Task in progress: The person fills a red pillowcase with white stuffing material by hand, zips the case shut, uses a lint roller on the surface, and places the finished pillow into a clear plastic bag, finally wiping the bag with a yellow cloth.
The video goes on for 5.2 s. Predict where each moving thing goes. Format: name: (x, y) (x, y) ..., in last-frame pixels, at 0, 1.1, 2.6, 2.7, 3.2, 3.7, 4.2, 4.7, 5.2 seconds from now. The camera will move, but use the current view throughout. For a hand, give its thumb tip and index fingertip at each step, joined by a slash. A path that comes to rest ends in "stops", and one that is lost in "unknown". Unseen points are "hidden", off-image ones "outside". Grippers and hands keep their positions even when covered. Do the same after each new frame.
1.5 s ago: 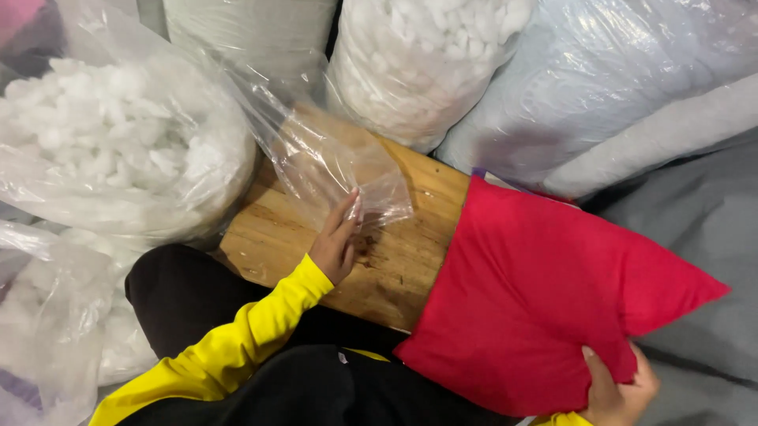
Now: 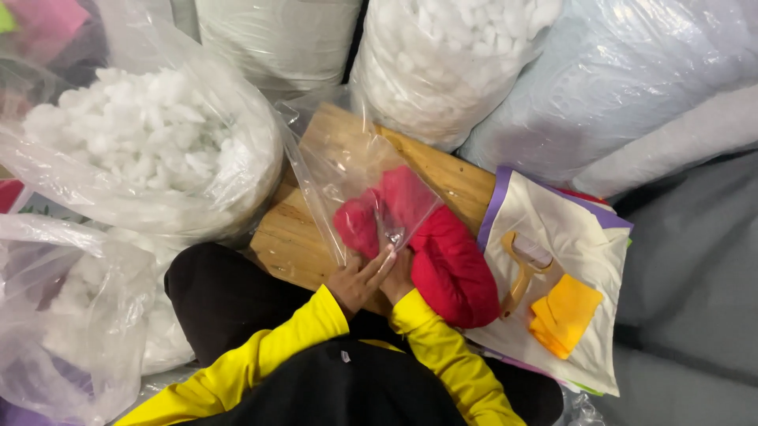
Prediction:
red pillow: (429, 246) (382, 268) (403, 277) (398, 282) (400, 273) (395, 261) (390, 240) (388, 212) (378, 212)
clear plastic zip bag: (355, 175) (367, 160) (420, 222) (417, 228) (415, 216) (402, 205) (389, 202) (387, 195) (378, 201)
left hand: (376, 278)/(394, 256) (332, 249)/(340, 213) (360, 260)/(336, 222) (353, 264)/(341, 238) (361, 275)/(361, 248) (345, 263)/(353, 239) (334, 279)/(342, 242) (361, 267)/(386, 240) (440, 282)/(438, 267)
right hand: (375, 255)/(386, 221) (442, 238)/(457, 230) (448, 269)/(481, 257) (444, 282)/(471, 263) (378, 271)/(396, 235) (390, 252)/(399, 228) (368, 239)/(376, 205) (375, 196)/(390, 179) (380, 196)/(398, 171)

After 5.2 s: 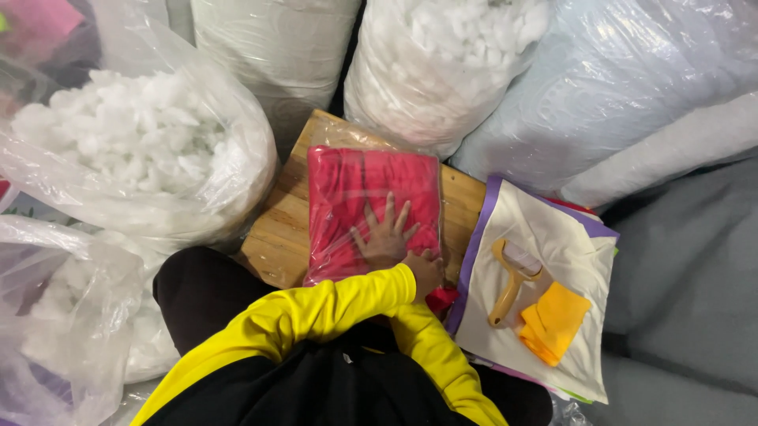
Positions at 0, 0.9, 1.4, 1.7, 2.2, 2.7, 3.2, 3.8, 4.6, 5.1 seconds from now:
red pillow: (374, 220) (397, 214) (396, 223) (400, 220) (399, 209) (388, 207) (383, 198) (392, 205) stops
clear plastic zip bag: (374, 208) (397, 214) (396, 226) (400, 220) (398, 213) (385, 223) (380, 215) (389, 224) (393, 218) (387, 215)
left hand: (436, 291)/(434, 275) (438, 318)/(441, 306) (350, 301)/(365, 244) (346, 298)/(356, 261) (334, 280)/(344, 253) (297, 278)/(301, 268) (400, 292)/(414, 277) (385, 332)/(396, 281) (393, 215)/(391, 178) (387, 216)/(387, 178)
right hand: (376, 204)/(395, 180) (370, 206)/(390, 174) (375, 301)/(401, 266) (379, 274)/(407, 241) (348, 271)/(338, 249) (365, 288)/(357, 270) (401, 309)/(399, 293) (419, 299)/(422, 274) (396, 210)/(407, 186) (394, 207)/(403, 184)

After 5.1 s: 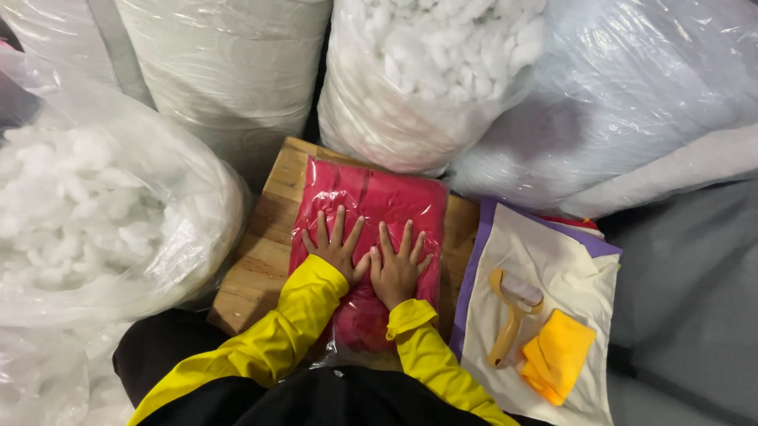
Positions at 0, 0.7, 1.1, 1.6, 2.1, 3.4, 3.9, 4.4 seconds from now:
red pillow: (367, 248) (364, 260) (369, 264) (369, 266) (372, 263) (376, 271) stops
clear plastic zip bag: (366, 258) (364, 272) (367, 273) (369, 279) stops
yellow cloth: (557, 356) (557, 356) (557, 356) (561, 344) (463, 307) (381, 227) (518, 278) (706, 406)
left hand: (367, 258)/(363, 219) (362, 331)/(354, 283) (359, 335)/(353, 291) (328, 316)/(289, 276) (329, 320)/(313, 279) (332, 331)/(309, 273) (328, 318)/(304, 274) (327, 334)/(303, 276)
right hand: (373, 249)/(381, 224) (369, 317)/(377, 287) (366, 321)/(377, 294) (570, 348)/(609, 361) (472, 312)/(492, 288) (383, 234)/(369, 217) (495, 313)/(543, 329) outside

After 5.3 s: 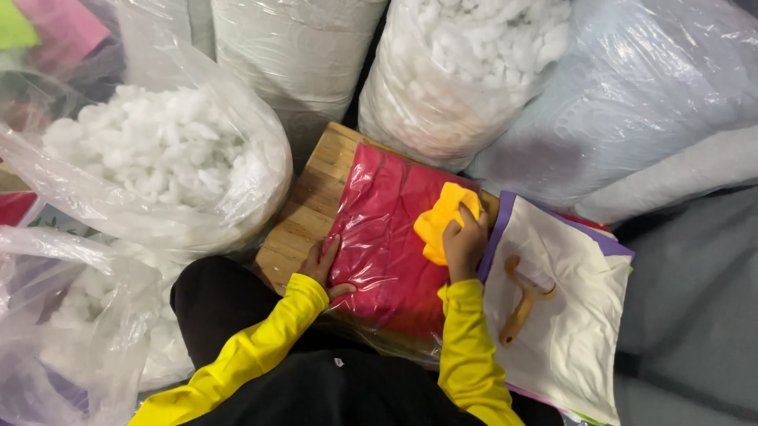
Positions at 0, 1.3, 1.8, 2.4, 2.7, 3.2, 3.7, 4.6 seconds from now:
red pillow: (399, 239) (402, 235) (399, 232) (400, 230) (399, 229) (406, 217) (410, 235) (417, 240)
clear plastic zip bag: (397, 251) (399, 246) (397, 243) (397, 242) (398, 241) (406, 223) (413, 247) (415, 251)
yellow cloth: (445, 221) (461, 262) (432, 283) (400, 229) (487, 215) (434, 252) (488, 269) (397, 243)
left hand: (358, 288)/(334, 233) (359, 301)/(355, 251) (356, 301)/(352, 249) (382, 289)/(368, 233) (376, 287)/(351, 230) (390, 320)/(380, 256) (419, 351)/(431, 302) (370, 259)/(366, 222)
right hand: (455, 223)/(454, 205) (462, 268)/(462, 256) (436, 290)/(433, 279) (407, 232)/(400, 221) (489, 219)/(493, 205) (401, 278)/(415, 259) (472, 299)/(465, 293) (391, 251)/(402, 238)

